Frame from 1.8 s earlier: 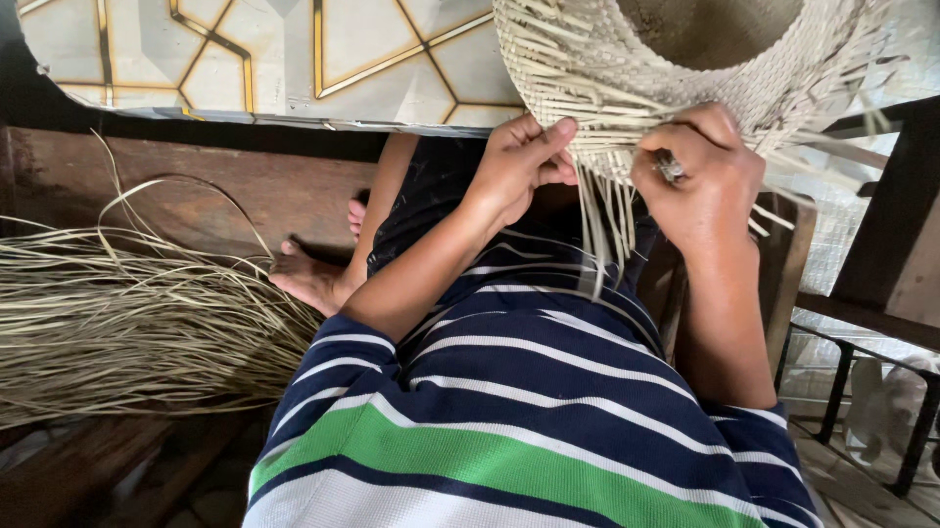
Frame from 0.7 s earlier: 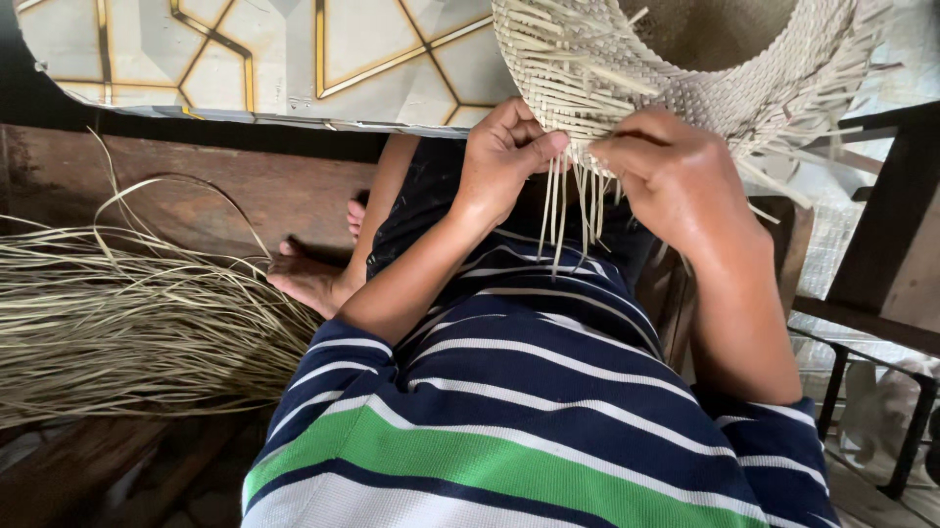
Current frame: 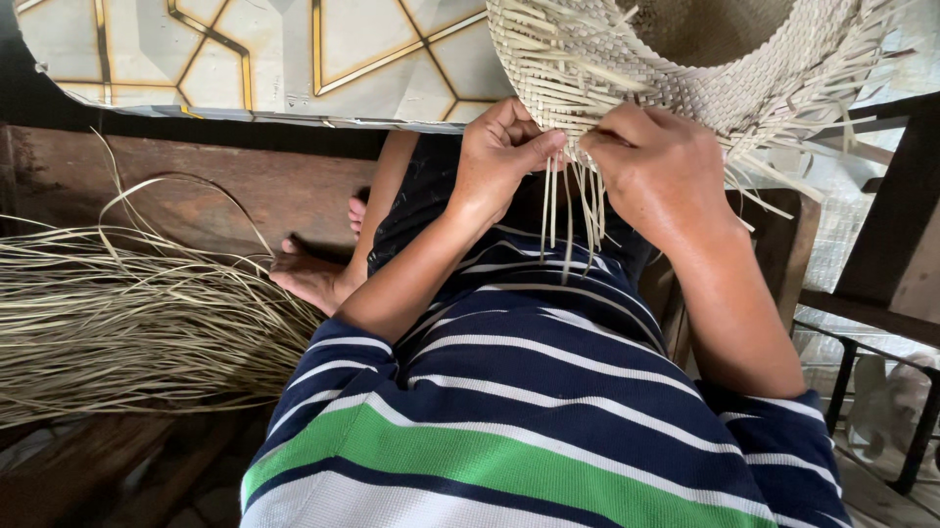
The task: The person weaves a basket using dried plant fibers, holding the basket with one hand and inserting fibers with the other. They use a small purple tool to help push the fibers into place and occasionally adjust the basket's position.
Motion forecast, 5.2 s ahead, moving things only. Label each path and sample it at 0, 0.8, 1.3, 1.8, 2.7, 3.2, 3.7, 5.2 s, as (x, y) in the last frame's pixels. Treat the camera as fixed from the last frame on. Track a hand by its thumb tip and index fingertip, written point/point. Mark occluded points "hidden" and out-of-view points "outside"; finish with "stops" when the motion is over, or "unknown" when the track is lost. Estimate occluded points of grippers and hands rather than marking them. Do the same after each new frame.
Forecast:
woven straw basket: (687, 65) (684, 64) (688, 61) (683, 63) (684, 65) (712, 63) (705, 66) (686, 59)
left hand: (563, 137)/(552, 128) (557, 135)/(553, 123) (553, 120)/(551, 121) (560, 138)/(557, 147) (536, 111)/(546, 111) (526, 124)/(528, 108) (525, 124)/(527, 129) (538, 127)/(546, 114)
right hand: (611, 127)/(590, 145) (592, 135)/(579, 137) (584, 139)/(581, 148) (626, 139)/(589, 144) (577, 126)/(566, 128) (569, 116)/(563, 101) (575, 116)/(570, 103) (576, 122)/(573, 123)

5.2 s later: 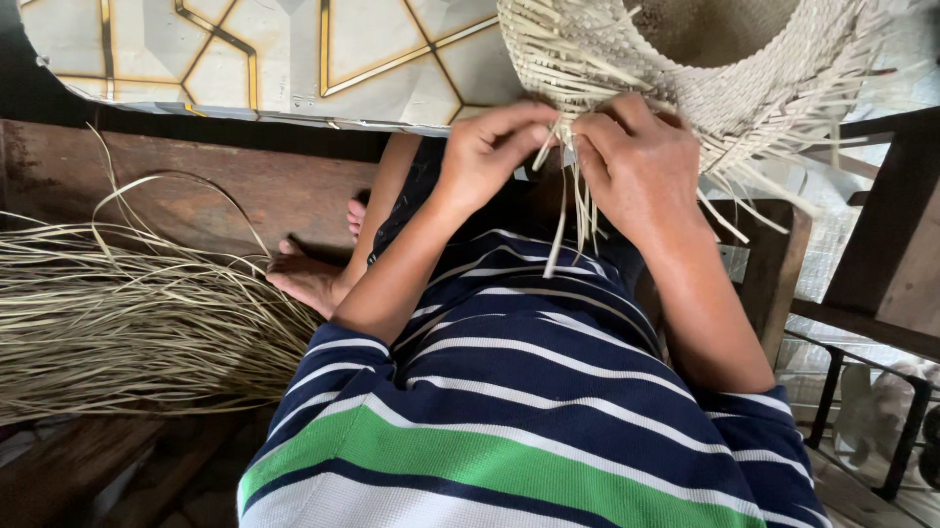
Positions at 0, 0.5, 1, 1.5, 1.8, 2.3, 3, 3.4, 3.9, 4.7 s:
left hand: (544, 130)/(552, 118) (547, 117)/(547, 129) (544, 116)/(538, 128) (568, 134)/(557, 127) (565, 133)/(556, 130) (563, 139)/(557, 127) (568, 135)/(564, 118) (570, 136)/(567, 119) (544, 117)/(543, 124) (545, 119)/(542, 117)
right hand: (581, 127)/(578, 128) (592, 139)/(570, 133) (715, 131)/(667, 123) (714, 136)/(697, 104) (633, 144)/(619, 144) (625, 134)/(588, 141) (624, 132)/(591, 137) (610, 139)/(590, 144) (582, 139)/(572, 145) (559, 139)/(554, 145)

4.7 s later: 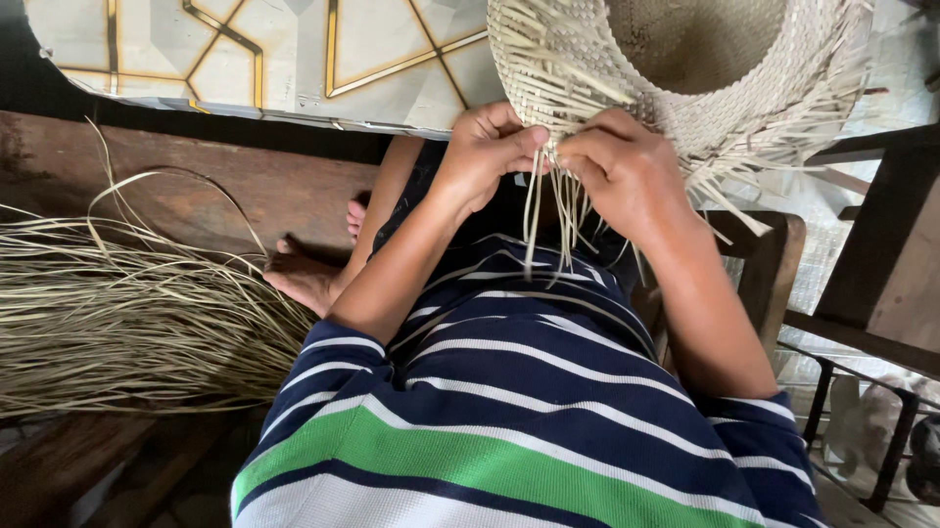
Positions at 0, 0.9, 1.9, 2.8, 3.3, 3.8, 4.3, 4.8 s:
woven straw basket: (679, 75) (699, 73) (708, 75) (703, 75) stops
left hand: (549, 125)/(546, 123) (538, 106)/(540, 106) (542, 130)/(540, 122) (552, 142)/(537, 113) (564, 122)/(558, 129) (549, 110)/(544, 115) (532, 101)/(537, 120) (542, 116)/(536, 133)
right hand: (562, 145)/(557, 151) (580, 136)/(559, 131) (578, 131)/(566, 122) (579, 135)/(573, 136) (598, 150)/(578, 153) (657, 167)/(618, 154) (656, 158)/(623, 136) (662, 159)/(653, 134)

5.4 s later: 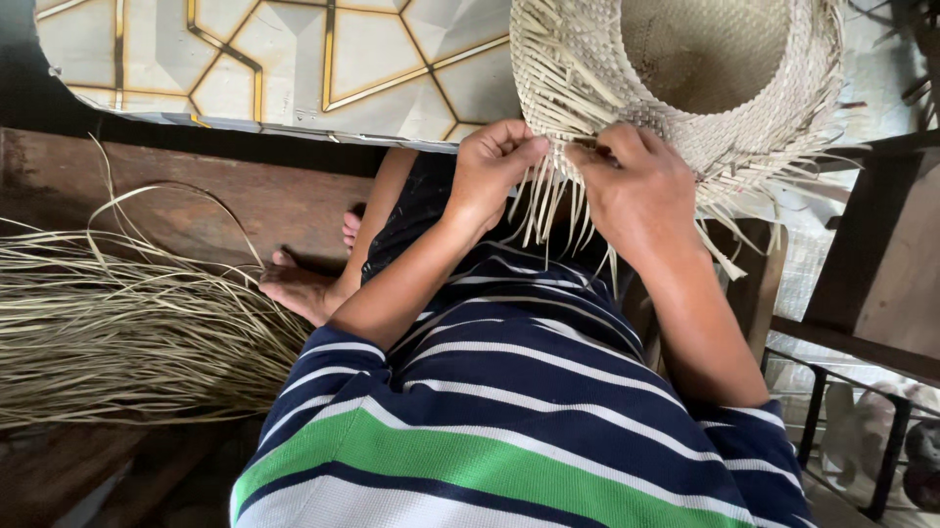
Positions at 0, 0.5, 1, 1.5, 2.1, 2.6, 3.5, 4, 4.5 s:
left hand: (546, 139)/(542, 139) (543, 135)/(539, 130) (542, 138)/(535, 134) (540, 137)/(532, 132) (552, 145)/(545, 137) (541, 135)/(542, 133) (546, 156)/(549, 150) (554, 162)/(546, 147) (520, 107)/(513, 100)
right hand: (592, 161)/(580, 162) (591, 156)/(573, 153) (588, 154)/(573, 157) (588, 151)/(572, 154) (598, 150)/(570, 151) (583, 153)/(568, 154) (583, 158)/(569, 163) (573, 158)/(573, 151) (592, 164)/(594, 126)

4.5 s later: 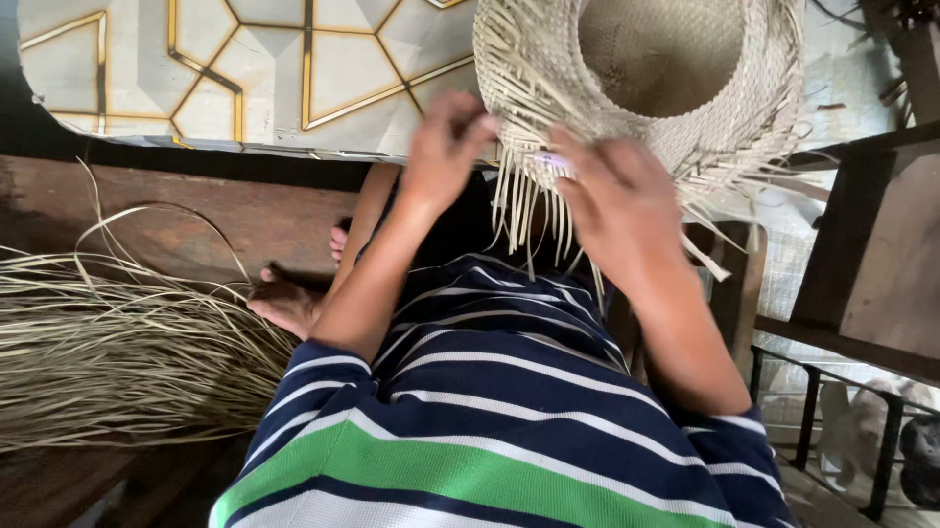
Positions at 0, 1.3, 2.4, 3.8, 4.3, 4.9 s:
woven straw basket: (640, 85) (640, 102) (640, 102) (640, 102) (640, 102) (645, 113)
left hand: (491, 122)/(485, 116) (431, 222)/(416, 160) (440, 203)/(458, 243) (451, 157)/(450, 149) (465, 134)/(454, 103) (505, 142)/(512, 139)
right hand: (560, 176)/(558, 140) (536, 350)/(503, 319) outside unknown

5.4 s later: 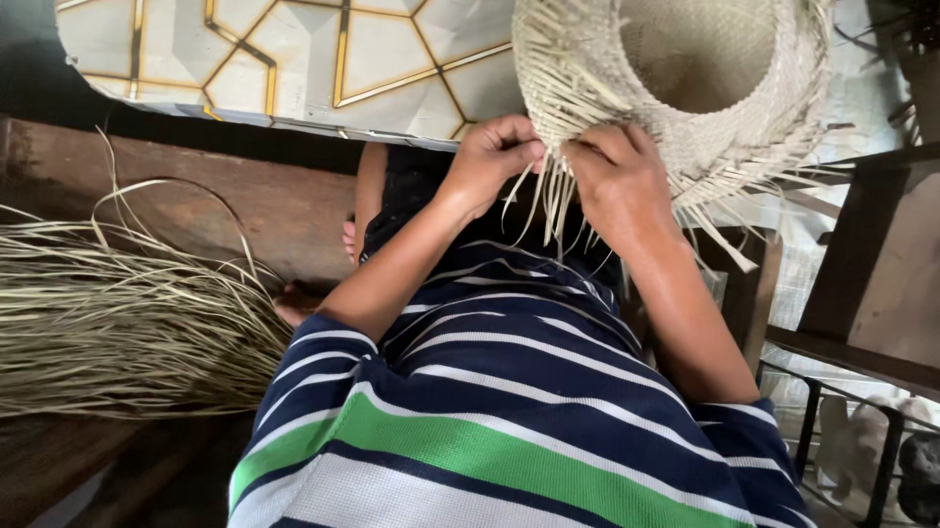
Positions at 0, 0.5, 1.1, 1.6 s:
woven straw basket: (671, 82) (670, 63) (661, 79) (662, 72)
left hand: (546, 147)/(545, 136) (537, 127)/(539, 132) (525, 138)/(534, 136) (529, 133)/(533, 129)

